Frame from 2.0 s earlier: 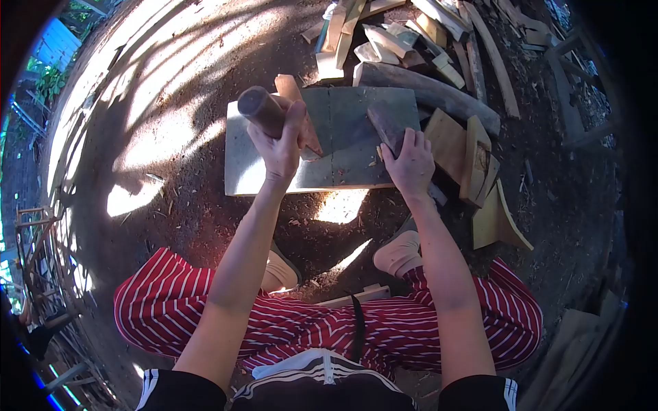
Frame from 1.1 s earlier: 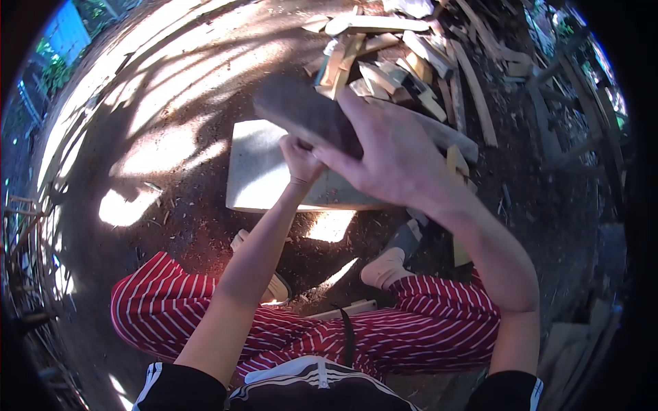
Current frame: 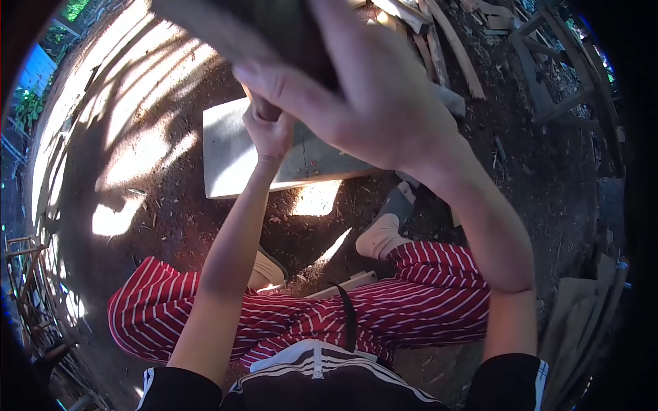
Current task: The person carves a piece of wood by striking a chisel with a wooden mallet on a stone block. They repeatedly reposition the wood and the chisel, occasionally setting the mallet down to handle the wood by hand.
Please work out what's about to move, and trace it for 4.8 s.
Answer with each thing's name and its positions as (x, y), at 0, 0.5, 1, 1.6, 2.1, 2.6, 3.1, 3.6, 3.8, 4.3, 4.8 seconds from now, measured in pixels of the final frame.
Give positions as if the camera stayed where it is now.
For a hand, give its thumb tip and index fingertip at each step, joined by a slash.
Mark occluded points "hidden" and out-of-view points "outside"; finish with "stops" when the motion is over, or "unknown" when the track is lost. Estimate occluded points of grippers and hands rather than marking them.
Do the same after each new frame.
chisel with round wooden handle: (267, 108) (266, 113) (266, 109) (267, 114) (265, 121) (274, 113) (269, 115) (263, 118) (252, 119) (244, 126) (201, 129)
dark wooden block mallet: (262, 31) (280, 80) (334, 38) (266, 48) (273, 88) (329, 37) (273, 78) (343, 93) (354, 106) (356, 115) (356, 115)
left hand: (296, 102)/(283, 103) (290, 102)/(278, 97) (283, 109)/(277, 111) (294, 109)/(283, 108) (294, 96)/(284, 96) (295, 112)/(290, 111) (300, 110)/(292, 106) (288, 108)/(282, 115) (277, 109)/(270, 114) (267, 106)/(261, 115) (217, 105)/(213, 116)
right hand: (257, 86)/(299, 27) (287, 108)/(318, 71) (266, 86)/(299, 46) (245, 103)/(281, 20) (288, 134)/(316, 75) (286, 80)/(319, 4) (287, 129)/(323, 80) (339, 115)/(366, 99) (349, 122)/(367, 102) (259, 113)/(275, 82) (260, 112)/(277, 84)

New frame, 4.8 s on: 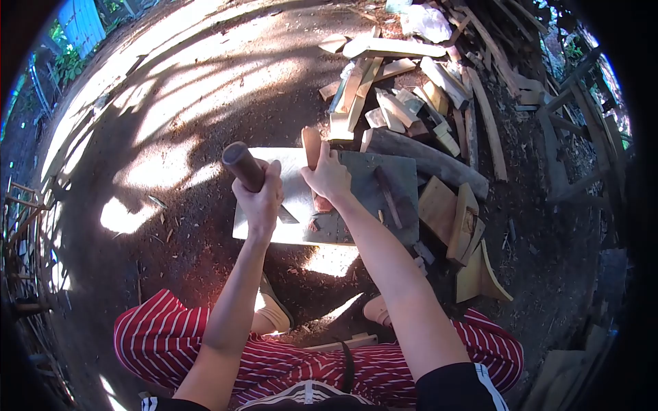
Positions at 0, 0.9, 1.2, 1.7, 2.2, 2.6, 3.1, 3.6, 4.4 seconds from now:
chisel with round wooden handle: (255, 182) (225, 175) (209, 135) (233, 131) (241, 148) (278, 163) (252, 172) (242, 171) (247, 184)
reddish-tan wood workpiece: (316, 169) (328, 173) (323, 141) (317, 147) (322, 171) (322, 171) (320, 168) (312, 176) (317, 179)
left hand: (276, 163)/(269, 173) (240, 151)/(234, 160) (196, 106)/(203, 118) (216, 102)/(222, 107) (257, 115)/(255, 123) (296, 134)/(290, 146) (270, 143)/(265, 154) (260, 142)/(255, 151) (267, 156)/(262, 164)
right hand: (304, 169)/(326, 144) (328, 177)/(344, 163) (330, 150)/(348, 146) (319, 165)/(334, 150) (366, 220)/(362, 207) (395, 210)/(400, 193) (313, 190)/(334, 175) (323, 202)/(327, 178) (347, 188)/(354, 172)

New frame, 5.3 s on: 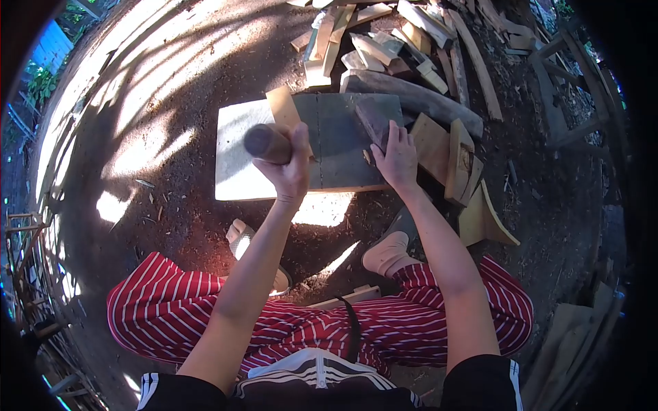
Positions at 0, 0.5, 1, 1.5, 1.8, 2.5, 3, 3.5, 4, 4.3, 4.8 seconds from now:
chisel with round wooden handle: (280, 150) (265, 149) (244, 147) (193, 153) (190, 152) (217, 141) (228, 144) (270, 142) (264, 148) (279, 142) hidden
dark wooden block mallet: (378, 125) (378, 125) (378, 125) (378, 125) (378, 125) (378, 125) (378, 125) (378, 125) (378, 125) (375, 126) (300, 136)
reddish-tan wood workpiece: (289, 119) (289, 119) (289, 119) (277, 110) (284, 120) (285, 121) (288, 120) stops
left hand: (304, 125)/(295, 137) (282, 125)/(276, 137) (254, 118)/(250, 131) (196, 121)/(199, 135) (191, 118)/(196, 133) (226, 107)/(224, 121) (235, 113)/(232, 124) (293, 124)/(283, 131) (278, 131)/(275, 135) (298, 130)/(288, 132) (267, 132)/(267, 122)
right hand: (375, 146)/(392, 122) (375, 146)/(393, 122) (375, 147)/(393, 122) (269, 130)/(280, 98) (289, 125)/(295, 112) (305, 125)/(321, 102) (290, 140)/(311, 115) (372, 130)/(380, 108) (370, 135)/(388, 114) (368, 135)/(387, 118) (299, 167)/(298, 93)

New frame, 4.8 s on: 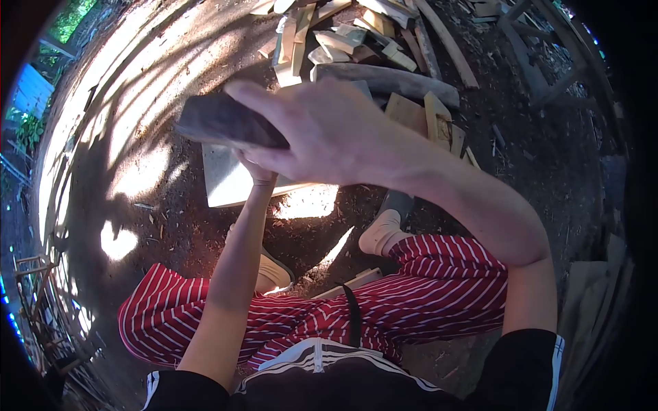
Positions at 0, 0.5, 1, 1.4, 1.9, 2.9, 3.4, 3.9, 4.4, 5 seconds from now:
chisel with round wooden handle: hidden hidden hidden hidden hidden (220, 136) (247, 145) (250, 144) (249, 134) (249, 122)
dark wooden block mallet: (247, 123) (222, 89) (218, 60) (221, 112) (232, 74) (345, 121) (343, 121) (345, 117) (240, 97) (256, 87)
left hand: (245, 136)/(245, 128) (269, 131)/(254, 130) (278, 138)/(255, 129) (277, 141)/(260, 134) (263, 128)/(257, 123) (217, 108)/(214, 118) (263, 127)/(257, 131) (266, 131)/(260, 135) (274, 131)/(262, 128) (274, 113)/(269, 112)
right hand: (261, 154)/(249, 92) (252, 141)/(259, 89) (228, 118)/(222, 33) (247, 153)/(215, 71) (237, 116)/(226, 36) (349, 137)/(355, 108) (347, 137)/(355, 108) (346, 134)/(357, 110) (245, 137)/(245, 83) (258, 124)/(260, 53)

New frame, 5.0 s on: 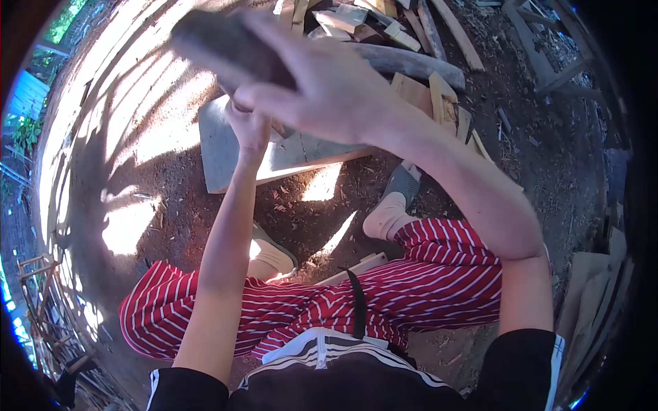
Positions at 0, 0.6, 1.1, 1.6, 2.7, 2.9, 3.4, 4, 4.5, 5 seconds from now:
chisel with round wooden handle: (244, 105) (201, 109) (200, 122) (190, 125) (184, 126) (194, 126) (239, 112) (241, 112) (228, 116) (233, 117)
dark wooden block mallet: (242, 60) (344, 95) (336, 101) (336, 101) (336, 101) (336, 101) (343, 95) (345, 94) (213, 13) (330, 98)
reddish-tan wood workpiece: (261, 102) (261, 102) (256, 101) (266, 96) (240, 102) (239, 104) (246, 92) stops
left hand: (271, 94)/(265, 93) (213, 84)/(211, 95) (210, 99)/(209, 111) (199, 99)/(200, 109) (192, 99)/(190, 109) (206, 98)/(201, 108) (255, 87)/(248, 98) (254, 88)/(254, 104) (240, 93)/(239, 105) (241, 94)/(240, 105)
right hand: (250, 104)/(251, 29) (356, 110)/(361, 82) (248, 105)/(266, 70) (274, 95)/(285, 73) (257, 119)/(261, 86) (258, 116)/(264, 87) (349, 104)/(352, 79) (350, 110)/(357, 81) (237, 56)/(259, 16) (327, 94)/(335, 101)

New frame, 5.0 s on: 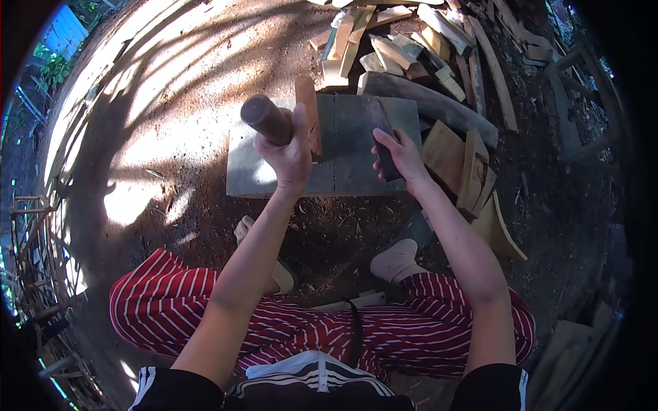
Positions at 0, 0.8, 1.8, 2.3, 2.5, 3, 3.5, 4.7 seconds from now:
dark wooden block mallet: (382, 140) (386, 145) (367, 141) (412, 119) (420, 138) (371, 151) (385, 170) (365, 142)
left hand: (295, 109)/(291, 120) (300, 108)/(299, 120) (306, 119)/(287, 119) (320, 120)/(297, 108) (327, 153)/(324, 128) (309, 111)/(301, 97) (322, 122)/(302, 108) (326, 109)/(304, 113)
right hand: (376, 131)/(379, 138) (377, 137)/(384, 137) (324, 151)/(328, 102) (325, 128)/(326, 64) (326, 119)/(329, 38) (334, 138)/(322, 82) (315, 143)/(311, 69) (332, 142)/(326, 76)

